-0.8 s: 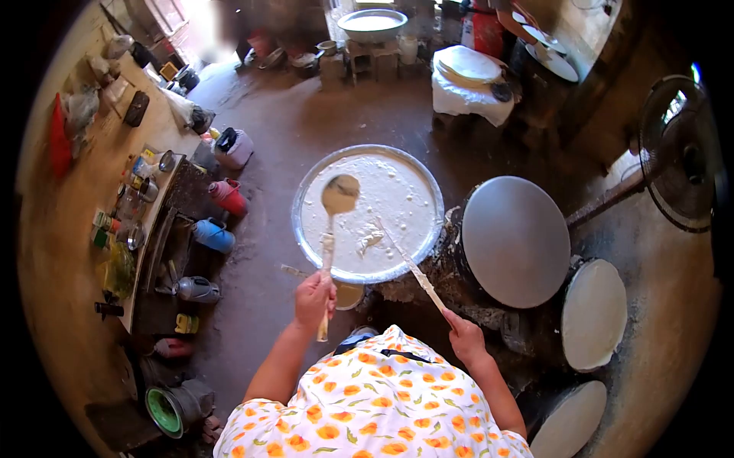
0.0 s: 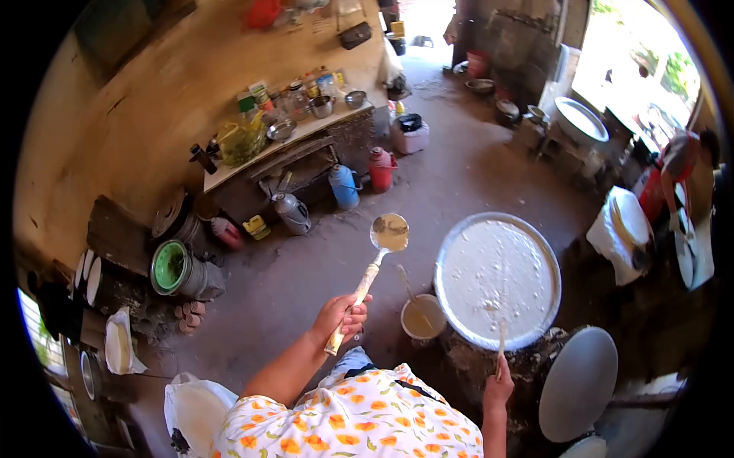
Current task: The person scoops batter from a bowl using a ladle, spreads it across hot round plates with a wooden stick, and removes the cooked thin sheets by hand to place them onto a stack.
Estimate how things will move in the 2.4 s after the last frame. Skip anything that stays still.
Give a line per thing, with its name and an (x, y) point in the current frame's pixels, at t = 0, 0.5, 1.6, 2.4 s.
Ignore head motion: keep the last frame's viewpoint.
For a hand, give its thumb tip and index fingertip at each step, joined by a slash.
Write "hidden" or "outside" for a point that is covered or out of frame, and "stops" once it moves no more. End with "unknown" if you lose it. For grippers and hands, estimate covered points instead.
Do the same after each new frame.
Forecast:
metal ladle with batter-coated handle: (374, 266) (290, 204) (409, 131) (444, 207)
long wooden stick: (502, 332) (471, 300) (426, 164) (426, 164)
left hand: (355, 297)/(369, 299) (281, 229)/(290, 233) (316, 138)/(320, 144) (279, 149)/(282, 150)
right hand: (495, 376)/(503, 356) (464, 316)/(470, 304) (394, 157)/(402, 155) (418, 214)/(418, 216)

